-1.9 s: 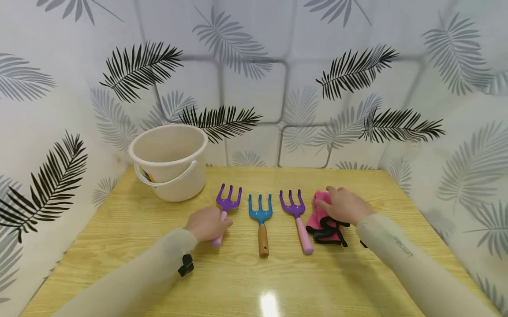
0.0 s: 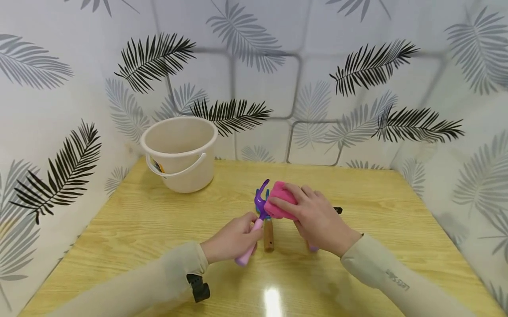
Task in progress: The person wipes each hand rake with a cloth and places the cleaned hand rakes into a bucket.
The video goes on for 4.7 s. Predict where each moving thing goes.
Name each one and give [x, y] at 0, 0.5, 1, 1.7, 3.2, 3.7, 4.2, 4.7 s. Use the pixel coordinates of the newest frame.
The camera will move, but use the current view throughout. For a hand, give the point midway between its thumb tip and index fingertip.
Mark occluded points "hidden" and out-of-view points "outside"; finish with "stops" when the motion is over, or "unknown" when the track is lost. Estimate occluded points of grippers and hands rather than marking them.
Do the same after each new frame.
pink cloth with black trim: [284, 201] [284, 204] [282, 203] [277, 203] [275, 205] [278, 201] [280, 198] [272, 203]
left hand: [264, 223] [267, 229] [265, 226] [263, 225] [262, 229] [264, 231] stops
right hand: [282, 204] [272, 212] [276, 196] [269, 197] [268, 198] [270, 197] [271, 194] [265, 199]

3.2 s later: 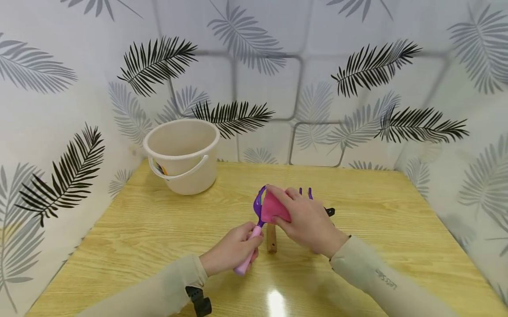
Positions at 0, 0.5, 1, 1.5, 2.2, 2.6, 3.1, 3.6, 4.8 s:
purple hand rake with pink handle: [259, 227] [261, 228] [258, 226] [260, 229] [262, 229] [266, 237] [262, 235] [261, 231] [257, 232]
pink cloth with black trim: [277, 207] [279, 203] [281, 199] [274, 205] [272, 202] [278, 197] [284, 193] [275, 208] [288, 204]
left hand: [264, 231] [266, 233] [263, 233] [264, 236] [266, 236] [269, 245] [267, 241] [267, 237] [263, 238]

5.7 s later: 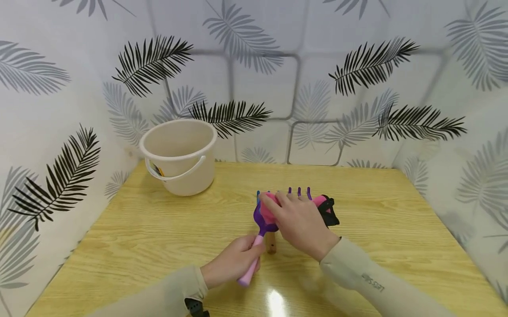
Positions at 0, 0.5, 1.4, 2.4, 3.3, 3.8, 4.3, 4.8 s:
pink cloth with black trim: [275, 209] [270, 215] [277, 209] [280, 206] [278, 197] [274, 210] [282, 203] [278, 209]
right hand: [270, 203] [264, 210] [269, 206] [272, 199] [270, 192] [268, 203] [274, 197] [271, 203]

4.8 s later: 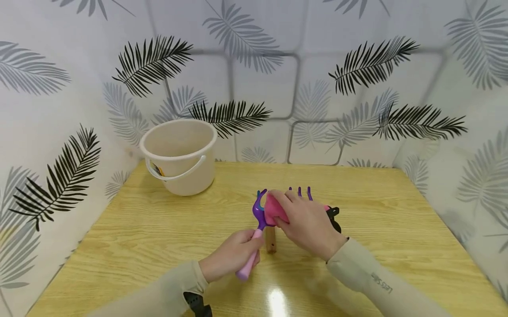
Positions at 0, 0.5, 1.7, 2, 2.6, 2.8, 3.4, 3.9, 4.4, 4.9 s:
pink cloth with black trim: [279, 209] [291, 199] [276, 209] [277, 208] [272, 210] [275, 211] [271, 210] [265, 209] [277, 197] [268, 209]
right hand: [271, 203] [282, 194] [271, 201] [269, 201] [266, 204] [268, 205] [266, 205] [256, 205] [267, 192] [262, 203]

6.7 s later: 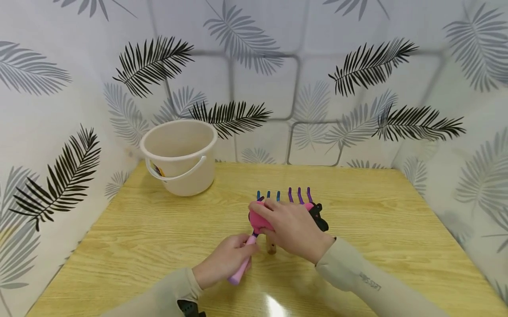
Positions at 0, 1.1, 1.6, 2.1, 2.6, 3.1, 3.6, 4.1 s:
pink cloth with black trim: [266, 217] [269, 212] [276, 218] [272, 215] [278, 208] [277, 213] [269, 205] [273, 211]
right hand: [256, 215] [261, 207] [267, 213] [265, 209] [269, 204] [268, 209] [261, 201] [267, 206]

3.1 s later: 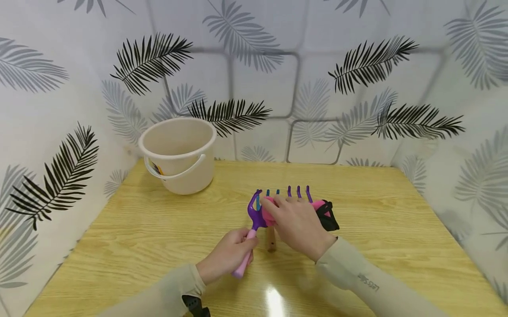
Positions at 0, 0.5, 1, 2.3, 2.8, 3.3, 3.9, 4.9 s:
purple hand rake with pink handle: [253, 231] [258, 233] [256, 232] [257, 235] stops
pink cloth with black trim: [276, 211] [268, 203] [273, 209] [269, 214] [267, 210] [274, 206] [266, 205] [276, 203]
left hand: [261, 234] [263, 237] [261, 236] [264, 238] [264, 242] [263, 240] [263, 246] [263, 240]
right hand: [268, 208] [261, 199] [267, 205] [261, 208] [257, 206] [266, 202] [258, 200] [267, 199]

